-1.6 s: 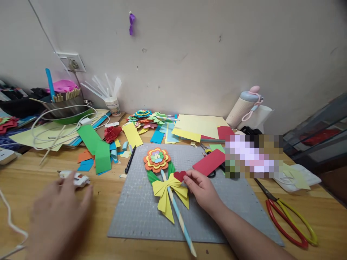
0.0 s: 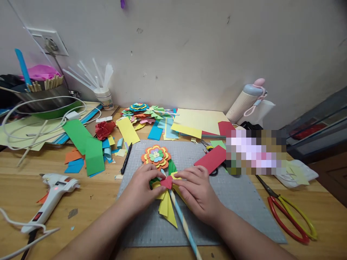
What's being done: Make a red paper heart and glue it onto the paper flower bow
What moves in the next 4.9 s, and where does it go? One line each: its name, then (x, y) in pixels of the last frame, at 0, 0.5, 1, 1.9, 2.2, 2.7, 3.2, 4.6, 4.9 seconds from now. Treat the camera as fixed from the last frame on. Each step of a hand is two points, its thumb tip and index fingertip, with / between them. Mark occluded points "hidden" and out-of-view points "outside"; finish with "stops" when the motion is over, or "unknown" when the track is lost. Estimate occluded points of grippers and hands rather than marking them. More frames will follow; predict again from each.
left hand: (165, 186)/(166, 181) (166, 186)/(167, 182) (153, 170)/(155, 169) (166, 186)/(169, 180) (166, 186)/(168, 181) (167, 185)/(169, 181) (153, 170)/(157, 165) (153, 171)/(157, 169) (150, 170)/(155, 168)
right hand: (181, 187)/(172, 184) (176, 195)/(165, 187) (174, 198)/(164, 187) (178, 179)/(173, 175) (175, 179)/(171, 178) (176, 182)/(171, 181) (177, 198)/(165, 190) (184, 190)/(186, 199) (181, 227)/(185, 229)

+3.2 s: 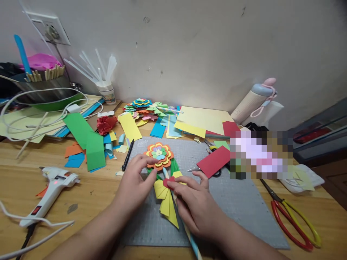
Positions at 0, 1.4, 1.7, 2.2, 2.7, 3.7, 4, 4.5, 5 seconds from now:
red paper heart: (169, 183) (169, 184) (169, 184) (173, 163) (170, 147) (166, 152) (168, 151) (167, 152) (168, 149)
paper flower with stem and yellow bow: (168, 178) (168, 178) (168, 180) (172, 158) (169, 139) (166, 143) stops
left hand: (156, 169)/(160, 163) (155, 169)/(159, 167) (153, 168)/(158, 166) (124, 152)/(113, 139) (174, 154)/(171, 144) (173, 153)/(169, 150) (173, 154)/(171, 151) (174, 155)/(169, 153) (161, 148)/(166, 151)
right hand: (180, 199)/(168, 189) (188, 191)/(189, 200) (182, 227)/(186, 229) (184, 210)/(183, 210) (171, 182)/(172, 181) (168, 188)/(169, 187) (168, 188)/(170, 186) (166, 192)/(168, 190) (168, 187)/(167, 186)

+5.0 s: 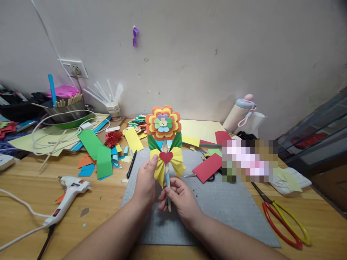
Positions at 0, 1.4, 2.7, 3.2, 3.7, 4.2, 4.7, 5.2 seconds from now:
red paper heart: (166, 157) (168, 148) (169, 151) (169, 152) (159, 162) (161, 164) stops
paper flower with stem and yellow bow: (165, 152) (168, 143) (169, 145) (169, 145) (158, 155) (161, 157) stops
left hand: (158, 154)/(163, 158) (173, 167)/(170, 163) (173, 167)/(169, 164) (172, 166)/(168, 167) (163, 157)/(161, 158) (164, 161)/(163, 163) (164, 161)/(162, 162) (165, 162)/(164, 164)

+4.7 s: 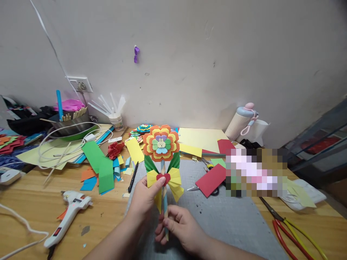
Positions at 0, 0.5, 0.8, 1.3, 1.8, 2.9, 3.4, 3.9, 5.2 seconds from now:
right hand: (163, 219)/(161, 222) (163, 220)/(161, 223) (163, 222)/(161, 223) (164, 217)/(162, 219) (165, 217)/(162, 220) (167, 211)/(164, 215) (165, 217)/(163, 219) stops

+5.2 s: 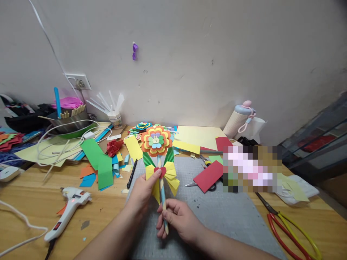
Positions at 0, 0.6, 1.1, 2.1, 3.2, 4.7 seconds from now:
red paper heart: (160, 172) (166, 166) (174, 161) (172, 165) hidden (164, 169)
paper flower with stem and yellow bow: (159, 167) (166, 162) (174, 155) (171, 162) (171, 159) (163, 165)
left hand: (163, 169)/(163, 176) (148, 162)/(159, 165) (167, 180)/(159, 163) (151, 170)/(152, 163) (148, 170)/(154, 164) (166, 170)/(167, 171)
right hand: (162, 210)/(160, 213) (166, 199)/(163, 203) (171, 193)/(168, 193) (170, 197)/(166, 195) (174, 188)/(167, 187) (164, 203)/(170, 192)

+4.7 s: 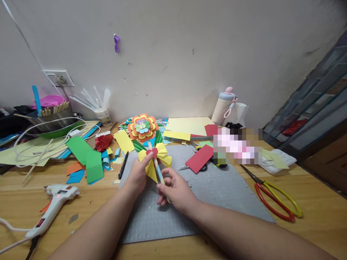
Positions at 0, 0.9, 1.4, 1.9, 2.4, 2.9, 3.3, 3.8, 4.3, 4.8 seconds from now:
red paper heart: (152, 153) (152, 154) (156, 151) (163, 149) (161, 147) (163, 148) (159, 151) (159, 156) (154, 156) (154, 156)
paper flower with stem and yellow bow: (151, 149) (150, 150) (155, 147) (162, 144) (161, 143) (163, 143) (159, 146) (159, 149) (153, 149) (153, 150)
left hand: (154, 152)/(157, 156) (145, 149)/(154, 154) (151, 148)/(156, 151) (157, 142)/(163, 147) (156, 145)/(161, 147) (162, 152)/(155, 145) (152, 146)/(154, 148) (159, 155)/(156, 152) (157, 154)/(157, 157) (156, 154)/(156, 161)
right hand: (154, 184)/(161, 176) (155, 184)/(161, 176) (159, 176)/(160, 184) (159, 174)/(160, 181) (161, 167)/(160, 178) (160, 166)/(160, 178) (158, 173)/(160, 182) (156, 181)/(158, 187) (154, 183)/(157, 188) (154, 185)/(156, 188)

